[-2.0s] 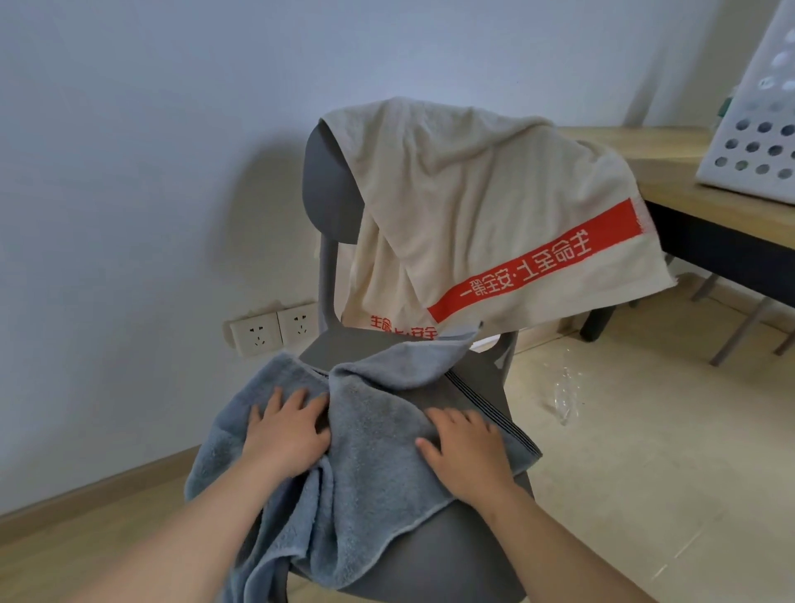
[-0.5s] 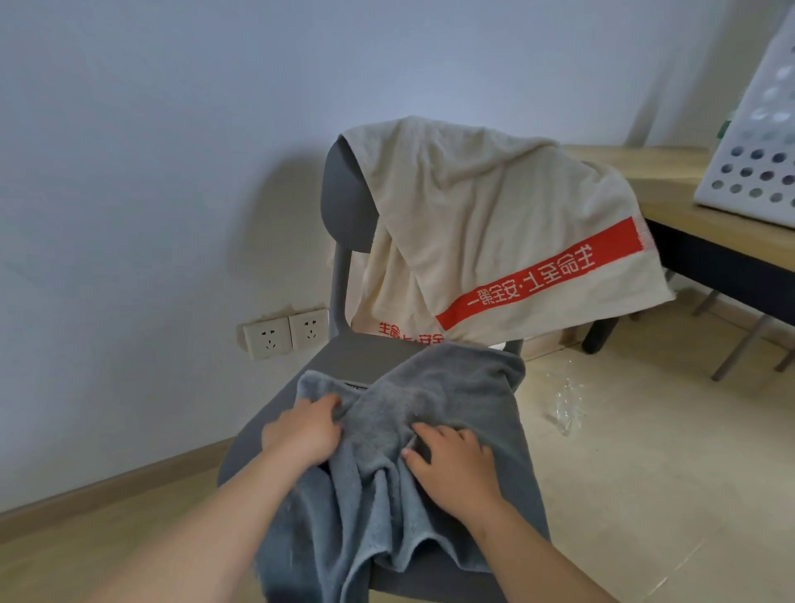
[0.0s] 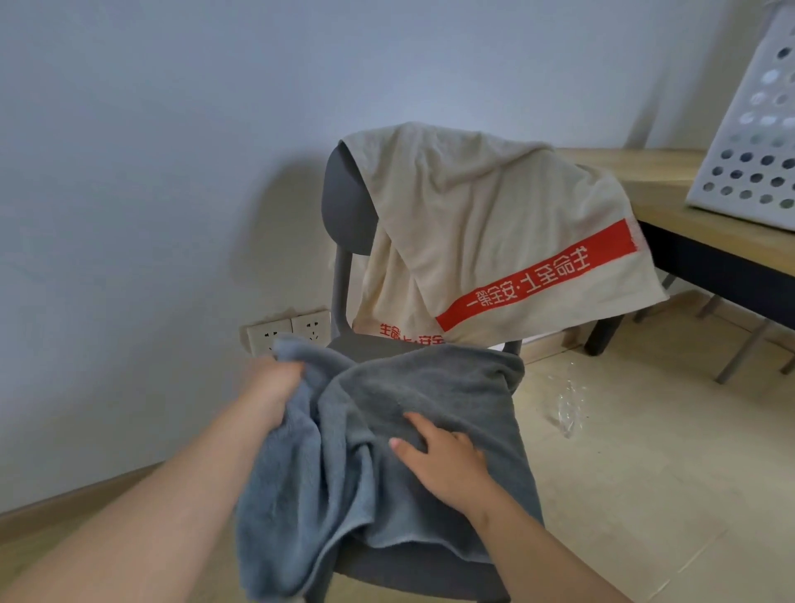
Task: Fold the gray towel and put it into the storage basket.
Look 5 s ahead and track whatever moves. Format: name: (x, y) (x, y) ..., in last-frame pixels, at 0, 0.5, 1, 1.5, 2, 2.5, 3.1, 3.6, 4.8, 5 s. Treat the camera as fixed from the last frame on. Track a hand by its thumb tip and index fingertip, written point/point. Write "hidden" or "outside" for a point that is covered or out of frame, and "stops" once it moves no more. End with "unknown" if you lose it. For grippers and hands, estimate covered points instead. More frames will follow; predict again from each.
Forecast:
gray towel: (379, 448) (390, 451) (395, 448) (356, 426) (366, 433) (369, 441) (364, 438) (376, 450) (378, 449) (381, 459)
left hand: (293, 363)/(295, 369) (381, 365)/(394, 361) (338, 426)/(315, 382) (273, 391)/(260, 366) (281, 359)/(285, 365) (312, 405)/(317, 401) (251, 374)/(253, 376) (380, 400)/(386, 403) (309, 423)/(314, 416) (324, 386)/(319, 394)
right hand: (390, 433)/(402, 405) (413, 418)/(411, 397) (399, 419)/(406, 395) (334, 406)/(339, 378) (403, 444)/(399, 423) (400, 455)/(395, 439) (394, 457)/(394, 439) (422, 425)/(416, 443) (470, 424)/(482, 415) (453, 375)/(475, 368)

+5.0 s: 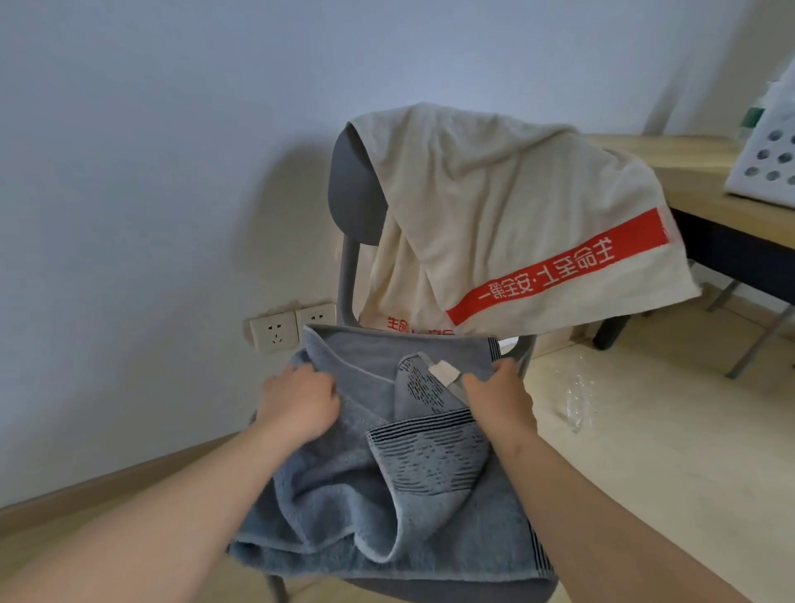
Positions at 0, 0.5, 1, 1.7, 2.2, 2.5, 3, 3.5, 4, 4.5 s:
gray towel: (391, 458) (381, 436) (388, 440) (378, 452) (393, 459) (381, 461) (375, 466) (380, 469) stops
left hand: (332, 381)/(326, 390) (337, 351)/(342, 350) (339, 355)/(342, 344) (258, 494)/(279, 432) (268, 484)/(268, 470) (222, 469)/(215, 484) (254, 474)/(239, 476) (254, 475)/(221, 440) (234, 497)/(237, 486) (236, 513)/(228, 522)
right hand: (467, 371)/(489, 364) (440, 363)/(447, 366) (471, 374)/(470, 363) (434, 462)/(434, 476) (541, 490)/(586, 457) (517, 528)/(521, 540) (523, 528)/(542, 532) (522, 541)/(517, 557) (516, 477)/(503, 527) (533, 517)/(539, 553)

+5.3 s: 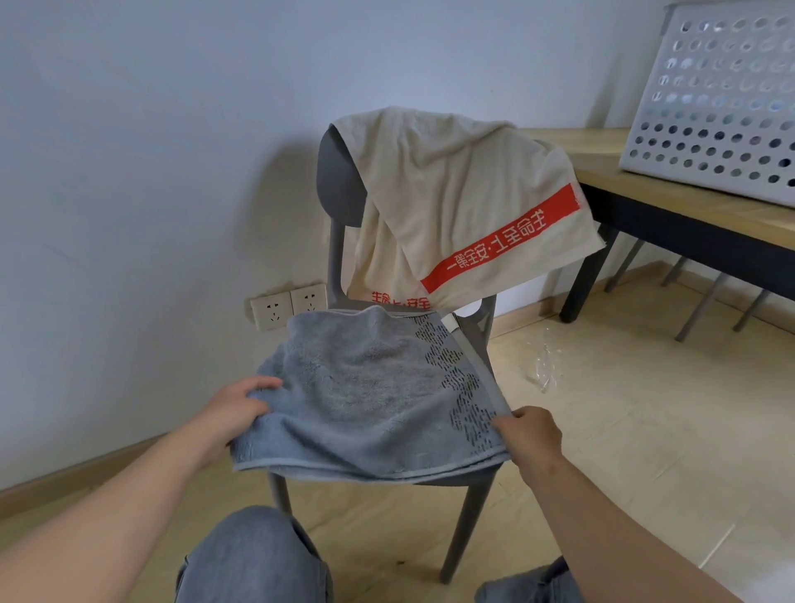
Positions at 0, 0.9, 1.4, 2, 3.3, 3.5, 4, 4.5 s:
gray towel: (373, 398) (419, 407) (422, 344) (439, 293) (408, 177) (405, 261) (403, 406) (397, 365)
left hand: (265, 407)/(285, 381) (344, 352)/(373, 324) (399, 265)/(388, 272) (401, 155)/(416, 153) (309, 113)/(305, 91) (293, 224)/(303, 229) (278, 356)/(296, 361) (307, 296)/(314, 297)
right hand: (497, 419)/(498, 425) (366, 343)/(383, 322) (395, 286)/(411, 286) (452, 159)/(465, 153) (561, 114)/(539, 125) (547, 220)/(531, 234) (537, 371)/(517, 379) (519, 316)/(515, 322)

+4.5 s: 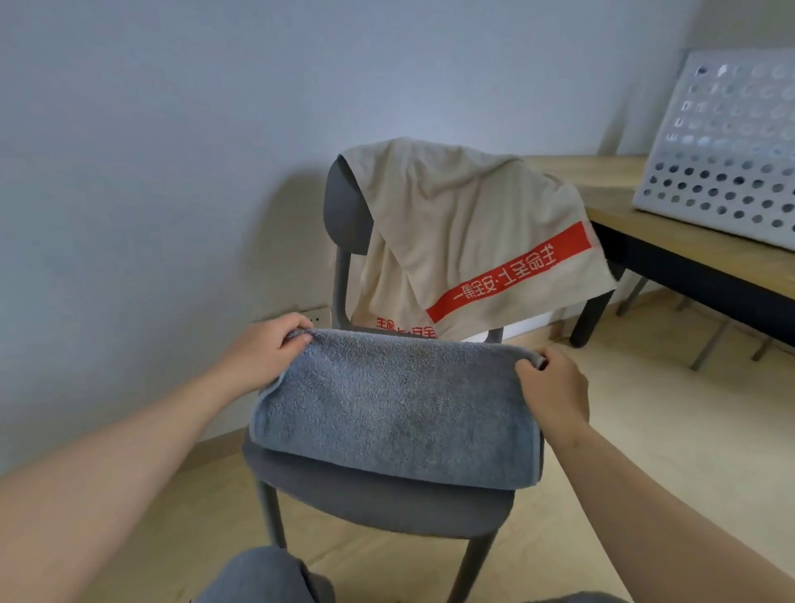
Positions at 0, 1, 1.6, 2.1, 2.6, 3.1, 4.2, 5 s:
gray towel: (397, 405) (402, 402) (392, 459) (393, 465) (393, 431) (410, 300) (398, 430) (402, 414)
left hand: (309, 331)/(316, 331) (317, 375)/(306, 341) (375, 433)/(373, 441) (375, 440)/(347, 428) (372, 374)/(354, 351) (372, 331)/(359, 300) (374, 361)/(345, 345) (361, 359)/(360, 336)
right hand: (525, 358)/(521, 364) (497, 393)/(516, 376) (465, 404)/(466, 386) (440, 426)/(461, 401) (451, 372)/(476, 344) (463, 330)/(480, 294) (445, 375)/(470, 366) (444, 362)/(456, 345)

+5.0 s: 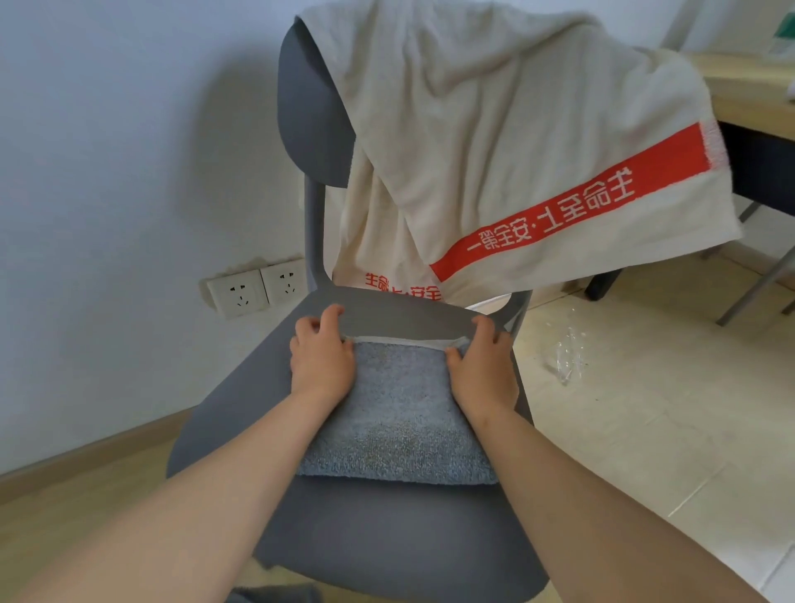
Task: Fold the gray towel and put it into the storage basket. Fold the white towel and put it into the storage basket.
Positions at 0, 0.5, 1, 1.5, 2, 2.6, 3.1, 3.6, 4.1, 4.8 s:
gray towel: (397, 413) (402, 405) (399, 448) (392, 382) (407, 246) outside outside outside outside outside
white towel with red stripe: (503, 155) (503, 155) (503, 155) (503, 155) (503, 155) (503, 155) (503, 155) (503, 155) (503, 155) (485, 116)
left hand: (341, 338)/(340, 305) (382, 460)/(368, 403) (350, 475)/(324, 430) (368, 346)/(352, 351) (373, 117)/(352, 147) outside outside outside outside outside
right hand: (456, 341)/(473, 317) (409, 484)/(414, 408) (462, 486)/(481, 446) (433, 347)/(439, 343) (489, 104)/(500, 91) outside outside outside outside outside

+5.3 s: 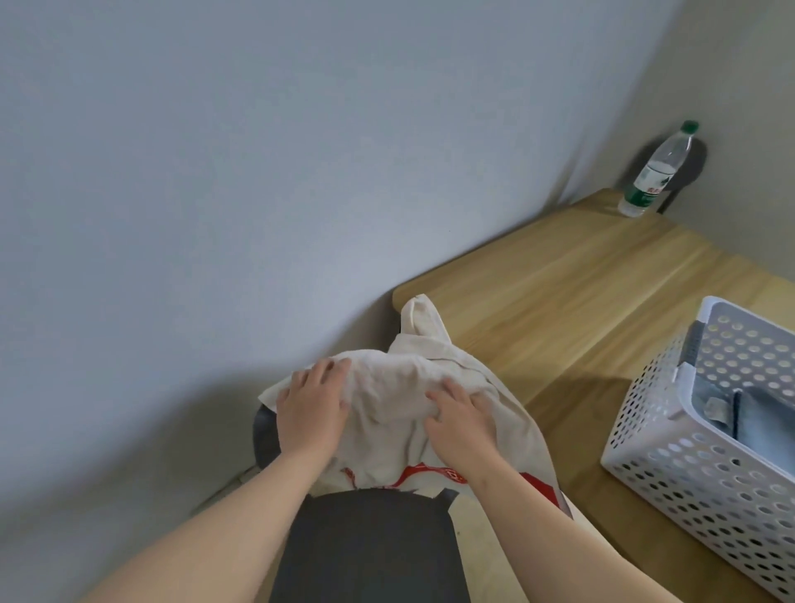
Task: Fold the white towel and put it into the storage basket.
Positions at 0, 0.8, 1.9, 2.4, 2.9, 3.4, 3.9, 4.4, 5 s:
white towel with red stripe: (395, 410) (403, 411) outside (384, 592) (385, 601) outside outside outside (361, 579)
left hand: (342, 388)/(345, 351) (353, 380)/(357, 362) outside/(369, 598) (351, 583)/(360, 572) outside outside outside outside outside
right hand: (430, 407)/(424, 378) (408, 412)/(420, 373) outside (384, 602)/outside outside outside outside outside outside

